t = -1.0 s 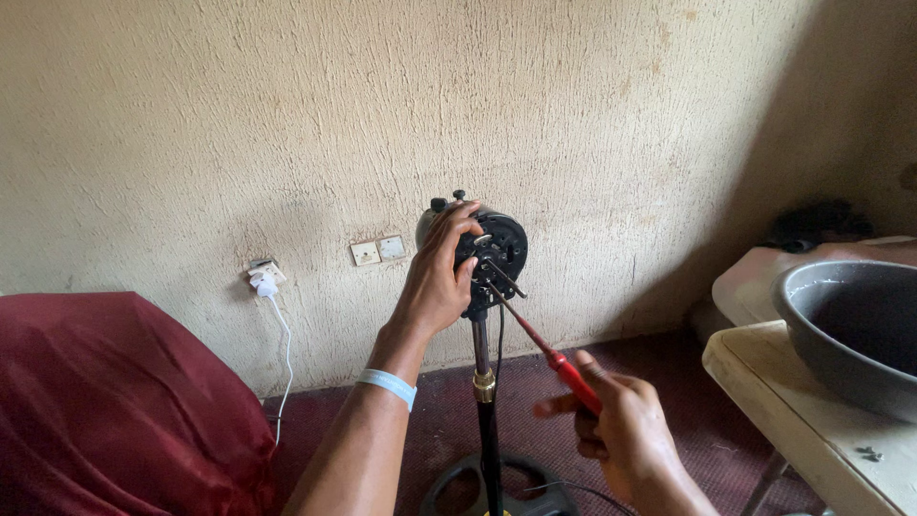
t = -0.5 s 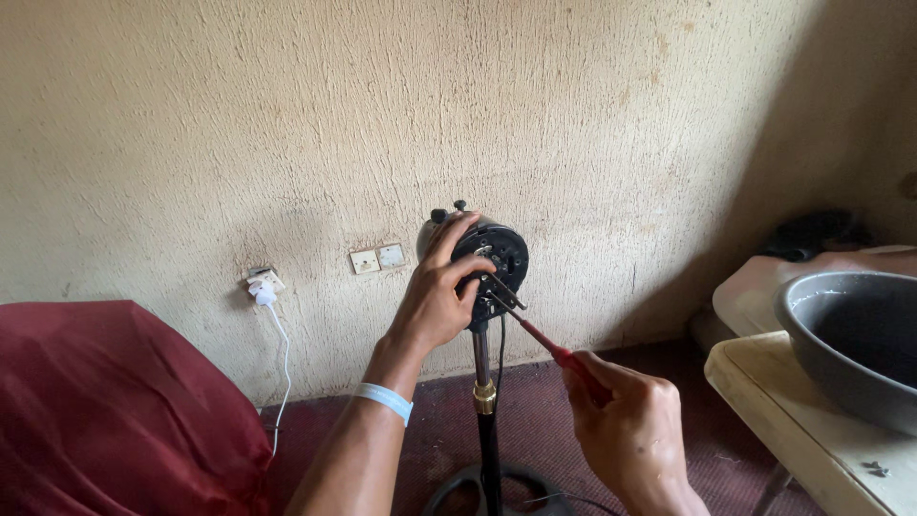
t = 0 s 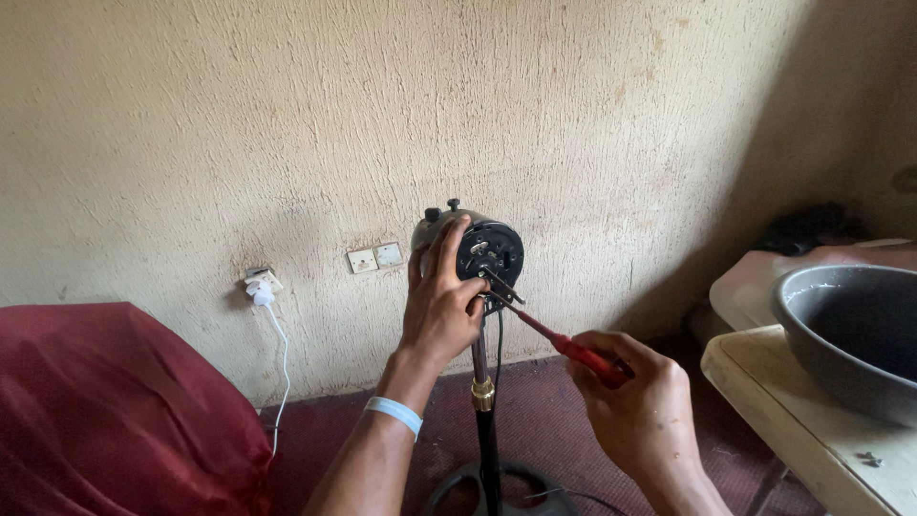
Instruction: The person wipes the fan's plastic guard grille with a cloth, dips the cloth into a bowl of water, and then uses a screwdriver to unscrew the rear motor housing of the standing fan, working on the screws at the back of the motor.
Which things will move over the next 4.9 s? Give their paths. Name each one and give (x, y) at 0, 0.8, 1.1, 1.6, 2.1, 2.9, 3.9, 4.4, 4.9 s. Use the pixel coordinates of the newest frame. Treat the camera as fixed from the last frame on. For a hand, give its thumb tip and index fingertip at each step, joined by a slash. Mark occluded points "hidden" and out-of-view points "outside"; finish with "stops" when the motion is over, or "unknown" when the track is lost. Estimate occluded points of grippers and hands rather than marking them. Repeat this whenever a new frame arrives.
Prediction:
red-handled screwdriver: (559, 341) (568, 339) (580, 342) (640, 350) (870, 409) outside (725, 411) (594, 386) (545, 377)
small metal screw: (483, 291) (490, 291) (490, 286) (547, 336) (774, 382) hidden hidden hidden hidden
left hand: (480, 304)/(483, 293) (491, 293)/(487, 295) (496, 293)/(488, 298) (550, 341)/(547, 337) (769, 388)/(767, 379) outside (605, 374)/(609, 359) (468, 312)/(434, 301) (471, 297)/(414, 214)
right hand: (571, 362)/(577, 339) (587, 352)/(587, 345) (601, 357)/(600, 345) (669, 367)/(666, 353) outside/(912, 417) outside (779, 448)/(767, 425) (622, 430)/(613, 400) (568, 401)/(555, 385)

